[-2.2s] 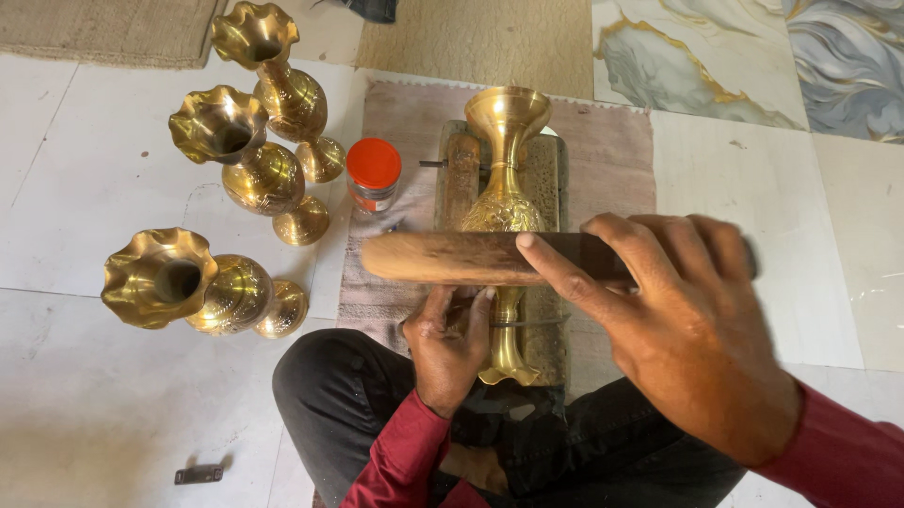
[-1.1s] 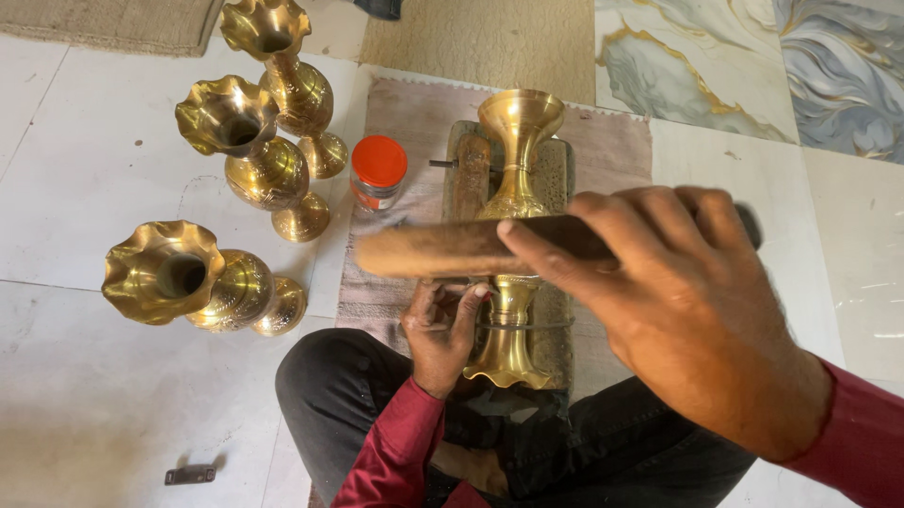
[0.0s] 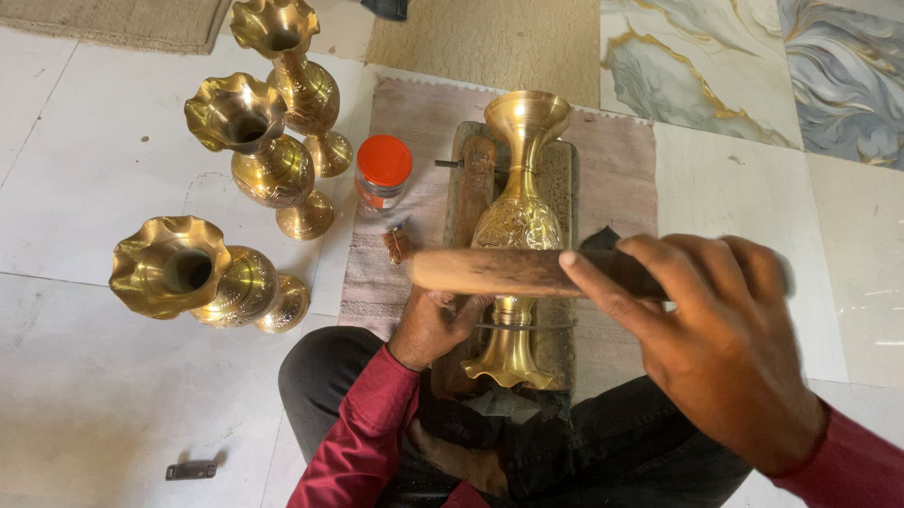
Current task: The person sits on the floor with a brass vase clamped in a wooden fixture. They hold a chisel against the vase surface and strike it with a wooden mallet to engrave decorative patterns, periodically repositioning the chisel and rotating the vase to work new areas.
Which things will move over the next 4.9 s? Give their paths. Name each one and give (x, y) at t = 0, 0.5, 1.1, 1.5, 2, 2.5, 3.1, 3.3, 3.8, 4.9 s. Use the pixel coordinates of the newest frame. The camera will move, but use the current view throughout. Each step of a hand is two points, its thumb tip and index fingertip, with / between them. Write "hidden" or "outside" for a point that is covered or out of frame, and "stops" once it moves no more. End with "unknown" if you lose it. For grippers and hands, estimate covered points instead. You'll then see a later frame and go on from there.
wooden stick mallet: (599, 274) (632, 268) (586, 277) (591, 240) (539, 206) (481, 214) (498, 235) (576, 233) (620, 292) (612, 325)
small metal chisel: (483, 281) (497, 282) (484, 281) (476, 280) (461, 276) (452, 276) (461, 281) (453, 277) (519, 295) hidden
left hand: (488, 298)/(496, 277) (497, 298)/(510, 280) (480, 308)/(491, 279) (494, 289)/(490, 280) (489, 285)/(479, 285) (485, 291)/(473, 289) (483, 290)/(470, 283) (478, 286)/(467, 278) (500, 300)/(532, 284) (492, 312)/(522, 296)
right hand: (653, 303)/(586, 261) (665, 302)/(618, 247) (650, 307)/(589, 269) (632, 273)/(556, 234) (559, 253)/(479, 203) (520, 254)/(451, 205) (542, 277)/(471, 224) (592, 268)/(532, 219) (658, 330)/(645, 280) (660, 357)/(663, 320)

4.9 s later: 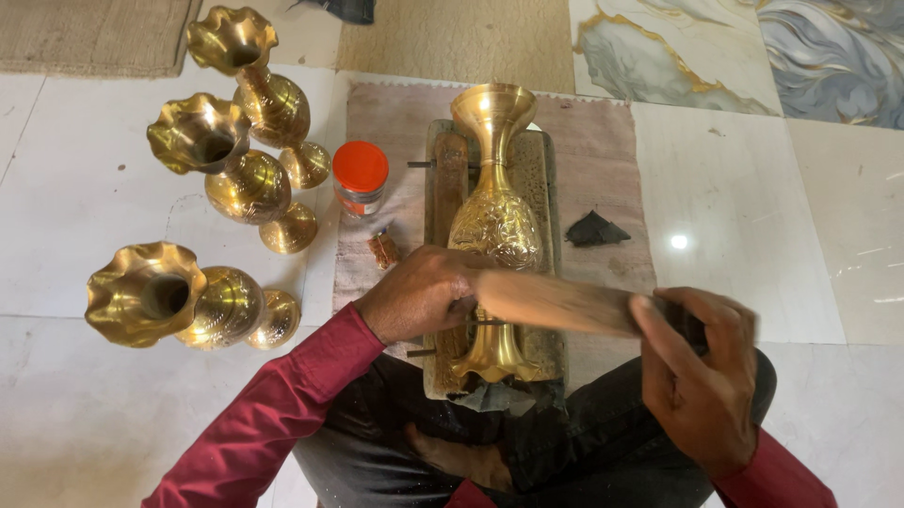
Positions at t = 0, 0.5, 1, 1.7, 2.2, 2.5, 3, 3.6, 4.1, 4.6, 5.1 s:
wooden stick mallet: (596, 309) (606, 287) (607, 280) (605, 310) (589, 294) (603, 299) (608, 299) (640, 298) (666, 310) (580, 316) (631, 318)
small metal chisel: hidden (513, 291) (511, 282) (520, 287) (527, 290) (528, 289) (528, 288) (535, 283) (539, 291) (546, 286) (551, 290)
left hand: (480, 306)/(507, 288) (476, 296)/(519, 283) (493, 299)/(521, 275) (482, 306)/(527, 284) (497, 295)/(537, 277) (496, 300)/(542, 276) (500, 299)/(542, 278) (515, 299)/(548, 273) (504, 310)/(559, 277) (517, 287)/(570, 272) (508, 293)/(564, 277)
right hand: (647, 337)/(644, 299) (651, 338)/(643, 281) (643, 326)/(639, 275) (641, 345)/(653, 304) (617, 338)/(614, 287) (627, 335)/(649, 297) (628, 346)/(639, 299) (618, 338)/(654, 287) (621, 347)/(654, 308) (588, 366)/(594, 306) (614, 350)/(653, 310)

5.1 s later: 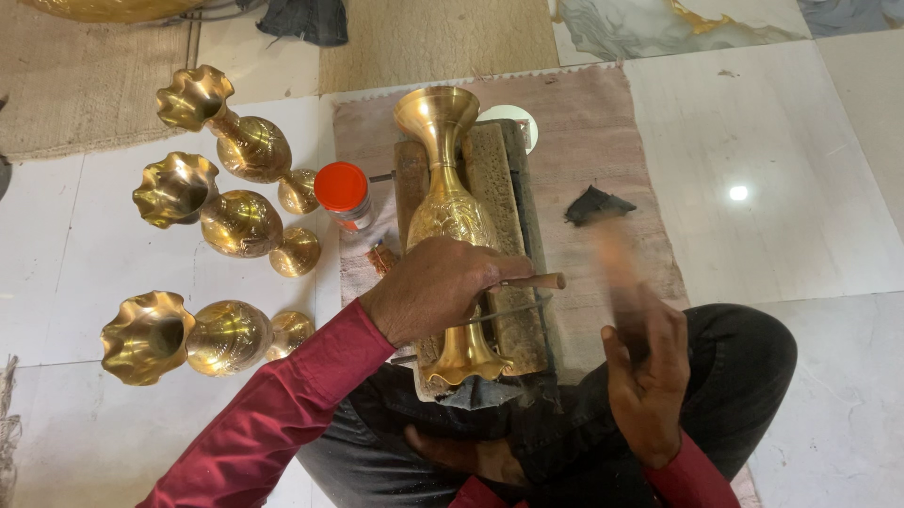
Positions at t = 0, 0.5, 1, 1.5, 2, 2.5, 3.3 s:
wooden stick mallet: (626, 296) (606, 294) (601, 288) (609, 296) (615, 305) (559, 292) (552, 265)
small metal chisel: (525, 281) (526, 274) (523, 276) (532, 277) (538, 277) (461, 270) (484, 281)
left hand: (484, 290)/(536, 267) (494, 289)/(533, 263) (484, 284)/(527, 263) (484, 284)/(540, 263) (500, 277)/(547, 262) (468, 288)/(470, 262) (467, 294)/(490, 260)
right hand: (612, 332)/(648, 286) (608, 342)/(627, 283) (597, 335)/(612, 284) (614, 340)/(631, 293) (613, 359)/(636, 302) (578, 342)/(585, 287) (606, 317)/(580, 260)

